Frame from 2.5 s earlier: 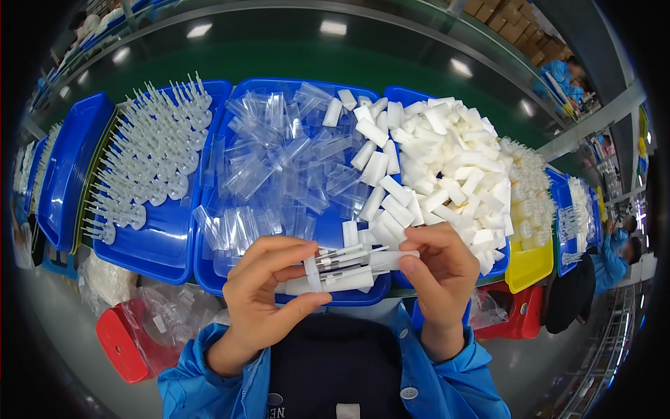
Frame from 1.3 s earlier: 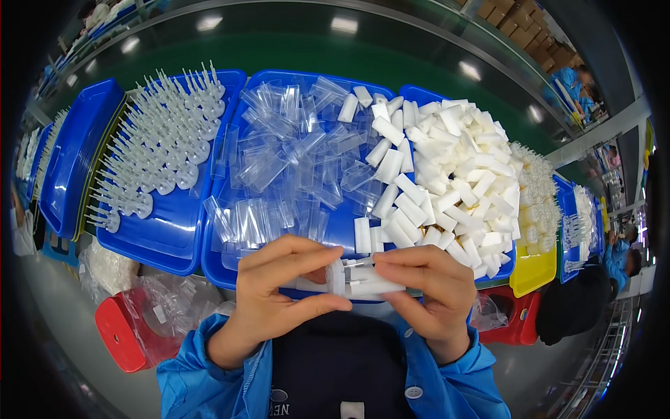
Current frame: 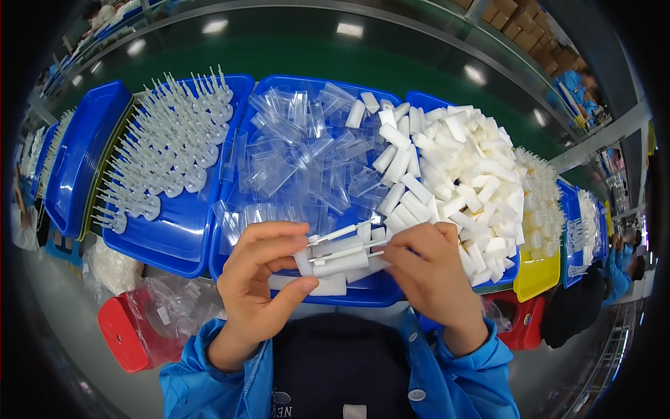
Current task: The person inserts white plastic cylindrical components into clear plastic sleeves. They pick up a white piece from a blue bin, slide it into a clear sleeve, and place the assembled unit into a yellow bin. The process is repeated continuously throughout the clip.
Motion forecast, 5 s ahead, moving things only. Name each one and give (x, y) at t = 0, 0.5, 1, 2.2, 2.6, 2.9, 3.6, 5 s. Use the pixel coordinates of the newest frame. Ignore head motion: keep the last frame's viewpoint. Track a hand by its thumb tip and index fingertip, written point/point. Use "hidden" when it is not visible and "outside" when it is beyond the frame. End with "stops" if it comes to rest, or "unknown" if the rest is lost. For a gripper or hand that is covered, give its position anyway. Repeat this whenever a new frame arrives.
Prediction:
clear round holder with white pins: (319, 257) (335, 269) (332, 267) (316, 252) (321, 263) (328, 268) (349, 276) (338, 272)
white oblong insert: (341, 261) (356, 279) (353, 276) hidden hidden hidden hidden hidden
white oblong insert: hidden (401, 250) (404, 259) (338, 260) hidden hidden hidden hidden
white oblong insert: hidden hidden hidden hidden (403, 266) (407, 258) (370, 276) hidden
left hand: (315, 282)/(301, 240) (332, 293)/(321, 244) (328, 291)/(315, 240) (315, 277)/(299, 230) (317, 286)/(306, 243) (325, 292)/(315, 245) (347, 301)/(342, 252) (332, 298)/(327, 258)
right hand: (397, 265)/(386, 255) (410, 264)/(419, 250) (413, 271)/(416, 256) (395, 272)/(389, 258) (403, 270)/(411, 265) (413, 270)/(419, 255) (374, 293)/(376, 283) (413, 266)/(413, 250)

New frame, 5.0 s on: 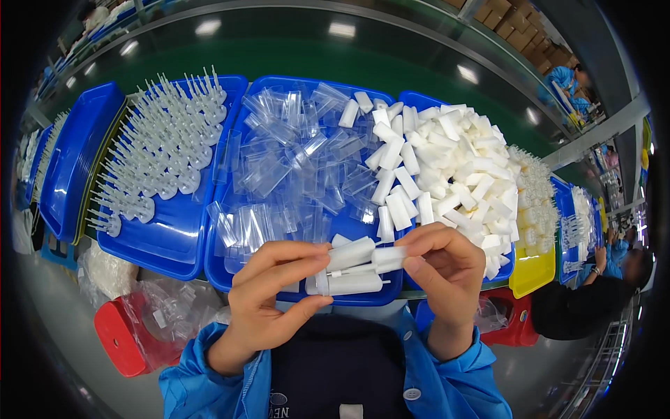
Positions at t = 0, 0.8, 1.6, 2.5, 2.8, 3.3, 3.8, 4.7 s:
clear round holder with white pins: (335, 272) (330, 269) (343, 267) (257, 231) (268, 251) (311, 274) (331, 267) (329, 265)
white oblong insert: (390, 259) (390, 259) (362, 261) hidden hidden hidden hidden hidden
clear plastic sleeve: hidden hidden hidden hidden (359, 215) (405, 238) (396, 242) (386, 261)
left hand: (329, 298)/(324, 257) (325, 293)/(321, 247) (335, 291)/(328, 248) (222, 271)/(221, 217) (237, 282)/(232, 236) (291, 316)/(280, 266) (327, 296)/(318, 257) (328, 291)/(323, 252)
right hand: (409, 264)/(410, 249) (404, 268)/(401, 242) (377, 267)/(379, 240) (321, 249)/(320, 222) (367, 231)/(368, 205) (426, 241)/(412, 212) (422, 250)/(414, 231) (413, 268)/(410, 251)

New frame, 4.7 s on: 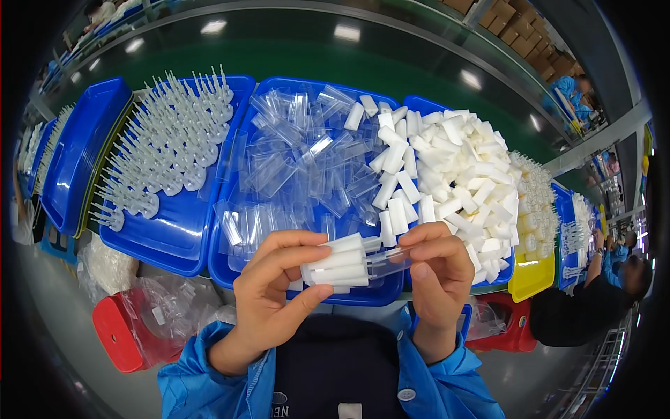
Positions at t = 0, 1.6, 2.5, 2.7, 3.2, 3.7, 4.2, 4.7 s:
clear round holder with white pins: (333, 264) (339, 264) (341, 261) (337, 256) (240, 223) (260, 231) (301, 253) (317, 261)
clear plastic sleeve: (388, 261) (393, 267) (373, 236) (358, 228) hidden hidden hidden hidden
clear plastic sleeve: hidden hidden hidden hidden hidden hidden (377, 232) (373, 256)
left hand: (331, 290)/(327, 251) (334, 290)/(330, 253) (347, 289)/(333, 259) (345, 285)/(326, 256) (248, 254)/(210, 210) (256, 260)/(231, 213) (299, 280)/(285, 242) (311, 289)/(302, 254)
right hand: (415, 269)/(412, 251) (411, 272)/(415, 250) (330, 283)/(399, 209) (329, 284)/(371, 215) (323, 257)/(326, 226) (326, 243)/(329, 226) (392, 249)/(393, 222) (403, 246)/(394, 232)

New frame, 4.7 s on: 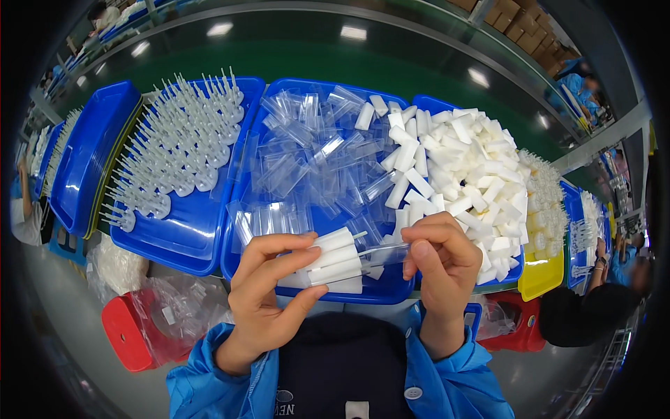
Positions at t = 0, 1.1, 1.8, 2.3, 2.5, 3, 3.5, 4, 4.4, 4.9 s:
clear round holder with white pins: (330, 260) (337, 265) (353, 255) (311, 231) (295, 230) (322, 245) (331, 254) (339, 255) stops
clear plastic sleeve: (385, 255) (378, 256) (383, 224) hidden hidden hidden hidden hidden hidden hidden
clear plastic sleeve: hidden hidden hidden hidden hidden (407, 226) (406, 240) (390, 250) (392, 250) (383, 248)
left hand: (324, 288)/(315, 252) (330, 291)/(337, 262) (353, 281)/(339, 247) (312, 259)/(286, 218) (302, 259)/(274, 210) (319, 273)/(306, 234) (327, 281)/(319, 244) (328, 281)/(325, 248) (333, 279)/(332, 247) (333, 284)/(343, 259)
right hand: (415, 244)/(406, 230) (394, 248)/(394, 226) (335, 277)/(402, 207) (359, 255)/(379, 219) (363, 245)/(375, 230) (402, 244)/(406, 218) (419, 247)/(432, 224) (409, 252)/(417, 229) (408, 253)/(414, 232) (399, 255)/(407, 230)

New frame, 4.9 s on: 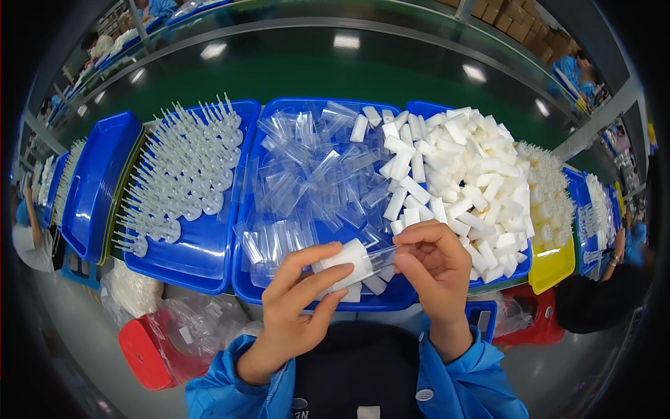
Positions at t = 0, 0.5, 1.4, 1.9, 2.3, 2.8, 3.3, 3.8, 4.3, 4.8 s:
clear round holder with white pins: (342, 267) (354, 263) (302, 256) (335, 268) (342, 271) (345, 269) (345, 273) (356, 264) (288, 243) (268, 243)
clear plastic sleeve: (384, 256) (387, 236) hidden hidden hidden hidden hidden hidden hidden hidden
clear plastic sleeve: hidden hidden (374, 236) (410, 255) (394, 264) (396, 265) (385, 267) (388, 235) hidden hidden
left hand: (340, 294)/(346, 269) (354, 284)/(345, 251) (297, 285)/(277, 238) (334, 293)/(323, 253) (340, 298)/(331, 258) (341, 295)/(337, 261) (342, 298)/(351, 270) (357, 288)/(351, 260) (301, 270)/(261, 230) (272, 268)/(244, 230)
right hand: (401, 261)/(407, 236) (345, 289)/(404, 226) (383, 247)/(388, 232) (419, 255)/(424, 233) (406, 265)/(410, 243) (400, 267)/(408, 248) (393, 266)/(402, 240) (340, 292)/(406, 216) (353, 270)/(359, 237) (338, 266)/(343, 255)

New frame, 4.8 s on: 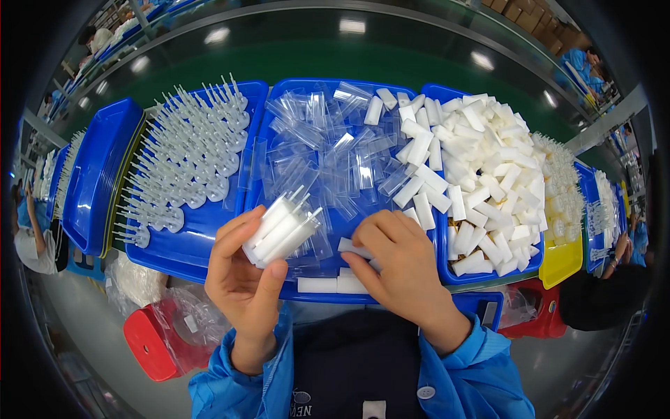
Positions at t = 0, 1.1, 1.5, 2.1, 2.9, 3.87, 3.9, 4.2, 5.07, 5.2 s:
clear round holder with white pins: (278, 233) (344, 255) (359, 261) (358, 261) (361, 259) (386, 253) (387, 253) (368, 250) (405, 257) (405, 259)
clear plastic sleeve: hidden (426, 233) (422, 244) (421, 258) (413, 246) (399, 233) (399, 233) hidden hidden hidden
left hand: (283, 261)/(252, 219) (347, 284)/(333, 248) (361, 295)/(351, 256) (360, 291)/(353, 256) (361, 284)/(366, 262) (388, 280)/(360, 247) (389, 280)/(363, 248) (378, 274)/(349, 228) (384, 262)/(401, 234) (383, 266)/(398, 235)
right hand: (352, 256)/(357, 245) (437, 249)/(441, 217) (445, 252)/(445, 227) (431, 264)/(433, 241) (425, 246)/(428, 221) (378, 281)/(418, 222) (380, 281)/(418, 224) (378, 293)/(440, 220) (392, 287)/(437, 209) (394, 284)/(449, 207)

